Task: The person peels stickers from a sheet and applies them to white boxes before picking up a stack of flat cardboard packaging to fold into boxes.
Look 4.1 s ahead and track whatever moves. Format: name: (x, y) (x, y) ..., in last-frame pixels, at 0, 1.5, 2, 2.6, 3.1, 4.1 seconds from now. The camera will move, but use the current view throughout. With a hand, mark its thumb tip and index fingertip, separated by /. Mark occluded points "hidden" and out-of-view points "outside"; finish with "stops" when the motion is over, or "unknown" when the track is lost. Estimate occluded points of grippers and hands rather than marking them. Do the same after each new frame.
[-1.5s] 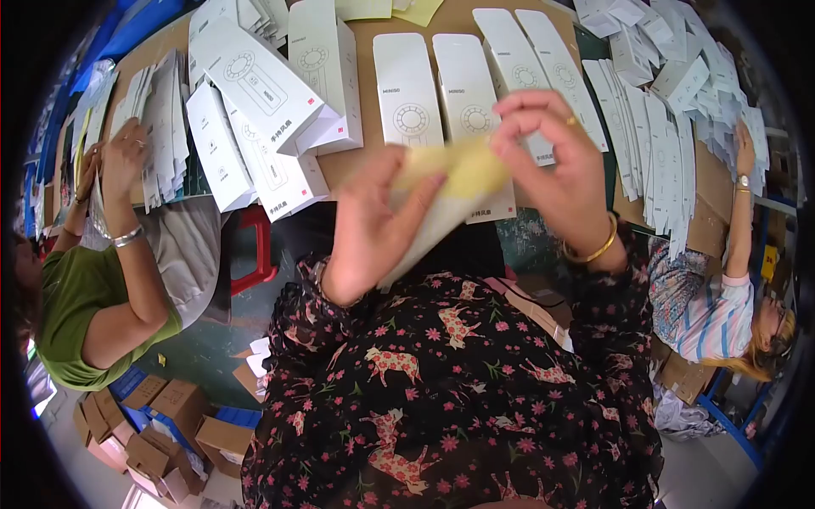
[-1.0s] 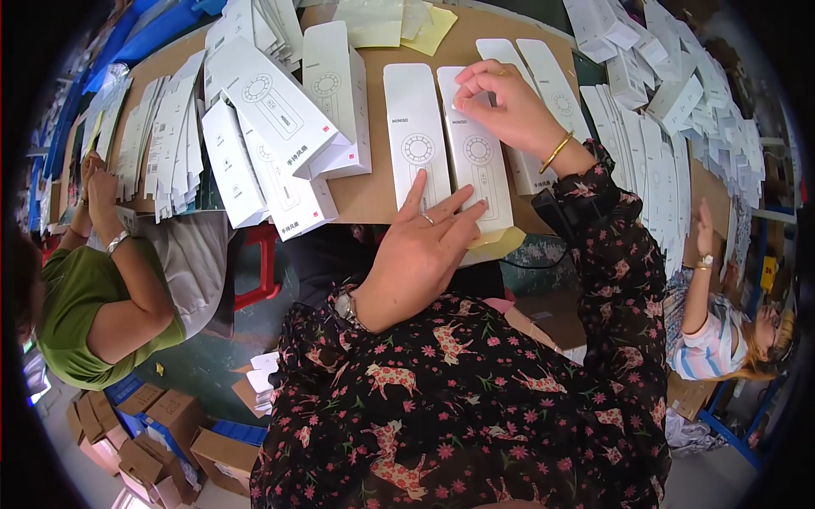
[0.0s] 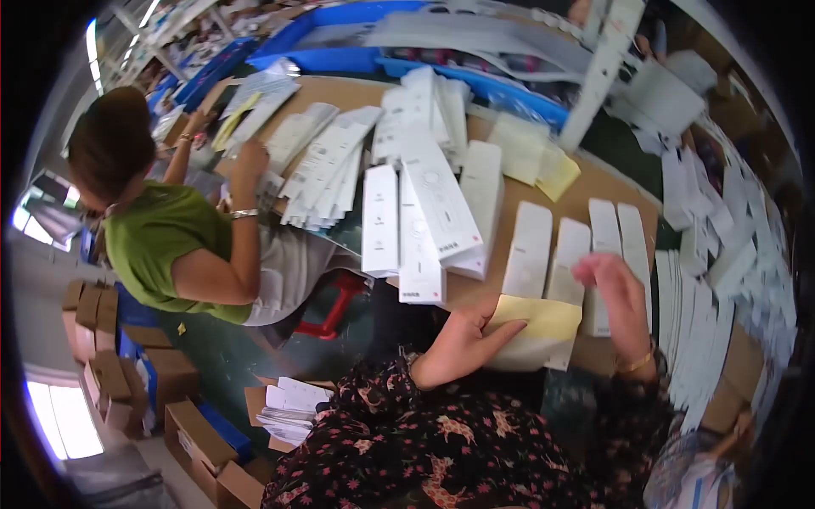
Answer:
yellow sticker sheet: (532, 331) (512, 328) (517, 316) (534, 361) (530, 364) (538, 363)
white fan box: (634, 252) (634, 252) (634, 252) (634, 252) (634, 252) (645, 276)
left hand: (516, 330)/(521, 310) (496, 306)/(493, 289) (505, 310)/(496, 274) (519, 332)/(522, 320) (520, 338)/(517, 333) (508, 347)/(510, 342)
right hand: (594, 270)/(585, 262) (517, 323)/(524, 315) (517, 323)/(522, 319) (539, 247)/(541, 242) (526, 238)/(530, 237) (631, 310)/(646, 298)

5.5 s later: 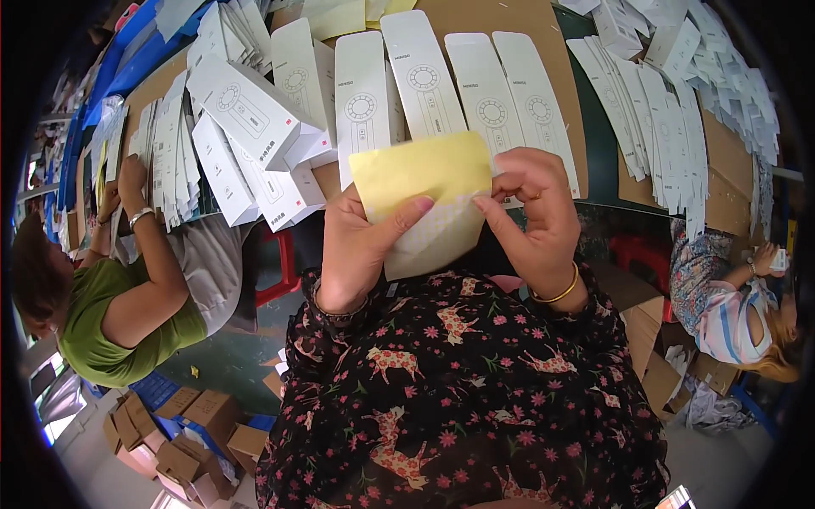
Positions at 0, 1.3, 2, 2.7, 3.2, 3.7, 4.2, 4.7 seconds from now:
yellow sticker sheet: (427, 197) (531, 215) (535, 205) (531, 207) (476, 243) (441, 239) (420, 235) (414, 230)
white fan box: (486, 102) (486, 102) (486, 102) (486, 102) (486, 102) (495, 15) outside outside
white fan box: (536, 108) (536, 108) (536, 108) (536, 108) (536, 108) (536, 13) outside outside
left hand: (416, 194)/(413, 173) (509, 234)/(523, 221) (522, 223)/(521, 213) (515, 223)/(516, 212) (461, 259)/(464, 245) (429, 252)/(435, 243) (409, 251)/(410, 244) (398, 247)/(399, 239)
right hand: (485, 202)/(508, 151) (560, 90)/(556, 86) (517, 72)/(516, 67) (507, 68)/(507, 56) (538, 206)/(551, 150) (510, 79)/(501, 35) outside (417, 151)/(461, 71)

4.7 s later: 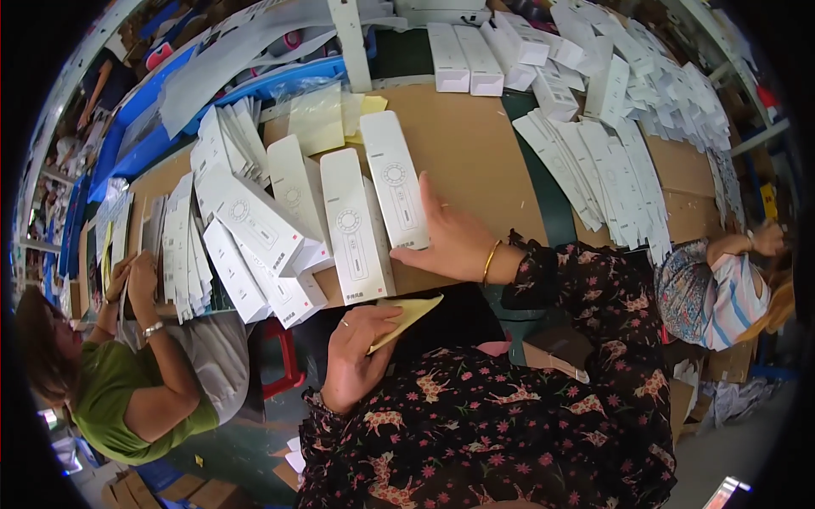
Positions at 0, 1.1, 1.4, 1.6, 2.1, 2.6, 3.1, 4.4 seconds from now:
yellow sticker sheet: (405, 318) (378, 320) (402, 315) (397, 314) (407, 317) (398, 326) (367, 313) (409, 319)
white fan box: (353, 227) (353, 227) (363, 219) (379, 216) (472, 46) (429, 37) stops
white fan box: (396, 182) (508, 53) stops
white fan box: (255, 223) (255, 223) (255, 223) (255, 223) (255, 223) (254, 222) (358, 152) (438, 217)
left hand: (393, 334)/(394, 326) (379, 335)/(373, 331) (399, 326)/(394, 321) (404, 325)/(397, 321) (406, 332)/(403, 326) (396, 347)/(395, 339) (370, 329)/(363, 317) (408, 333)/(410, 307)
right hand: (400, 251)/(428, 175) (486, 110)/(487, 107) (385, 271)/(390, 227) (401, 265)/(412, 220) (496, 82)/(482, 76) (289, 277)/(269, 201) (384, 227)/(396, 168) (469, 297)/(462, 256)

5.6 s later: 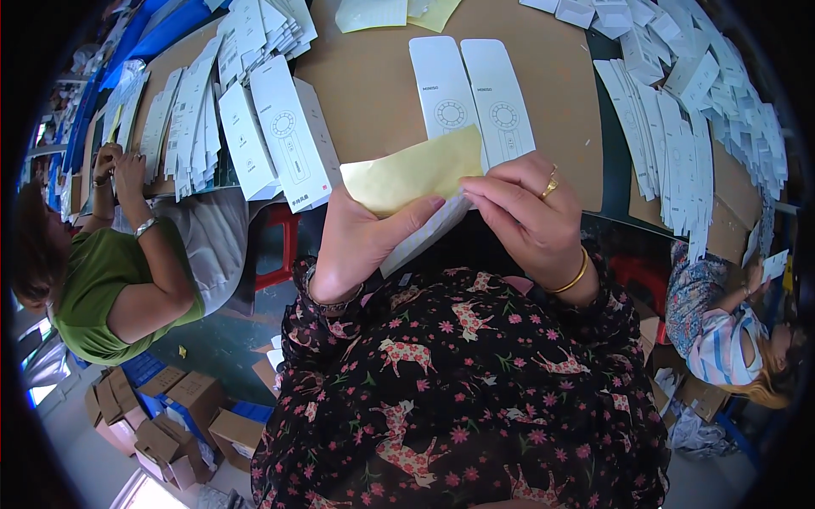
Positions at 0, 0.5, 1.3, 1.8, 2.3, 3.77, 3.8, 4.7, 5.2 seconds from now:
yellow sticker sheet: (418, 188) (405, 177) (475, 190) (481, 197) (472, 199) (465, 164) (467, 159) (493, 162) (494, 242)
left hand: (435, 200)/(427, 165) (426, 197)/(410, 166) (460, 201)/(461, 160) (456, 207)/(465, 164) (451, 209)/(457, 182) (439, 143)/(419, 118) (427, 126)/(395, 99) (509, 160)/(514, 150) (476, 68)/(467, 61)
right hand: (477, 195)/(474, 182) (467, 182)/(468, 172) (518, 72)/(518, 65) (452, 63)/(454, 64) (442, 73)/(443, 68) (510, 183)/(502, 165) (513, 180)/(506, 163) (522, 175)/(509, 161) (535, 220)/(526, 211)

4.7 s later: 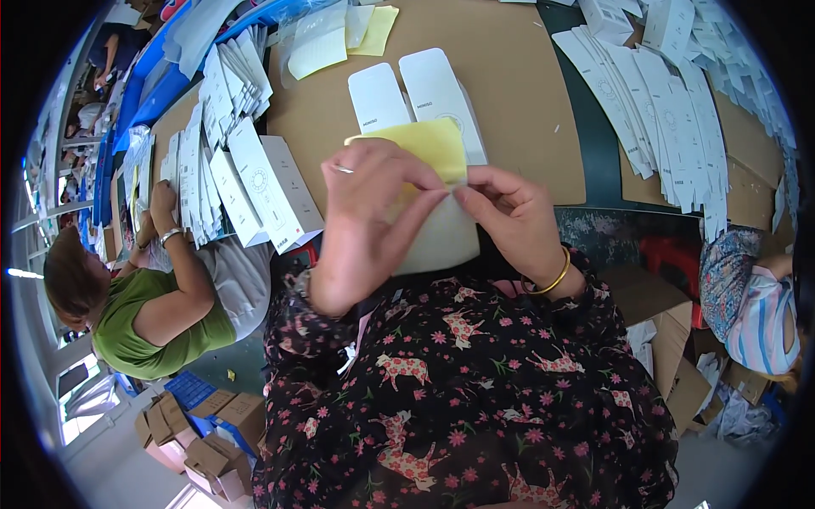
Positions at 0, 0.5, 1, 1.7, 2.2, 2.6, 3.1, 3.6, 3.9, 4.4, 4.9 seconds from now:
yellow sticker sheet: (430, 188) (440, 267) (442, 267) (481, 199) (450, 227) (442, 241) (534, 180) (548, 164) (540, 168) (540, 169) (550, 161)
white fan box: (437, 92) (437, 92) (437, 92) (437, 92) (436, 131) (424, 133) (409, 124) (387, 123) outside outside outside
white fan box: (379, 102) (379, 102) (379, 102) (393, 146) (383, 118) (371, 129) (358, 115) (357, 128) (450, 3) outside hidden
left hand: (428, 190)/(424, 181) (411, 92)/(403, 86) (416, 97)/(412, 82) (419, 193)/(386, 152) (439, 147)/(421, 99) (441, 204)/(395, 137) (418, 208)/(381, 130) (390, 170)/(352, 99) (485, 13)/outside outside (275, 179)/(233, 147)
right hand: (462, 195)/(449, 183) (485, 238)/(472, 231) (483, 237)/(470, 226) (522, 210)/(507, 196) (497, 229)/(496, 230) (492, 233)/(496, 235) (575, 178)/(566, 173) (588, 162)/(582, 164) (579, 165)/(575, 166) (574, 166)/(574, 167) (592, 158)/(586, 159)

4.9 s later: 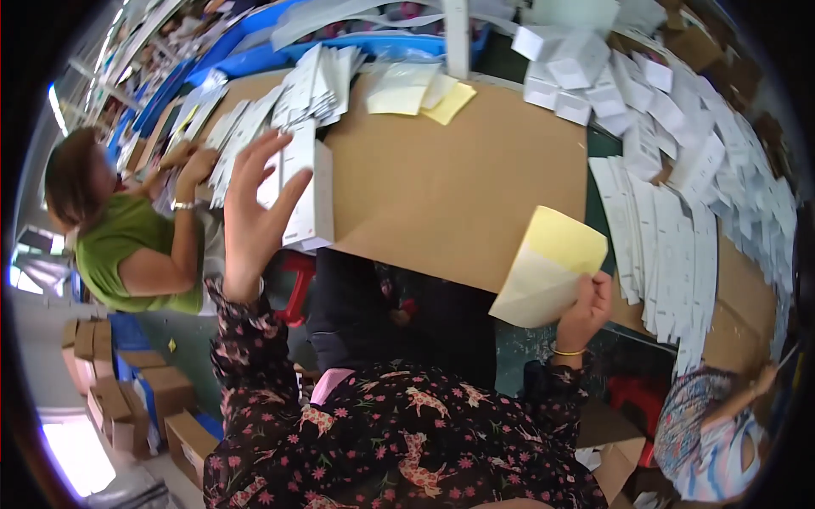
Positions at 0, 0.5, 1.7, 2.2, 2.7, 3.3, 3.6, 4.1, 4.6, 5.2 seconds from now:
yellow sticker sheet: (549, 268) (552, 267) (577, 276) (455, 317) (440, 313) (443, 310) (482, 272) (443, 292) (437, 286) (440, 277)
white fan box: (303, 185) (303, 185) (303, 185) (444, 227) (424, 230) (435, 226) (429, 221) stops
white fan box: (270, 182) (270, 182) (348, 185) (349, 198) (372, 196) (399, 208) (389, 214) (380, 217) stops
left hand: (314, 182)/(294, 136) (323, 245)/(273, 199) (351, 239)/(337, 199) (381, 235)/(380, 191) (367, 255)/(345, 207) (379, 294)/(385, 258) (381, 292)/(375, 247) (390, 290)/(399, 273) (408, 305)/(415, 290) (414, 294)/(418, 282)
right hand: (587, 275)/(581, 276) (592, 275)/(585, 273) (608, 297)/(606, 287) (503, 311)/(488, 299) (484, 315)/(464, 302) (487, 311)/(465, 284) (527, 294)/(512, 268) (503, 302)/(493, 290) (436, 300)/(434, 291) (432, 290)/(432, 285)

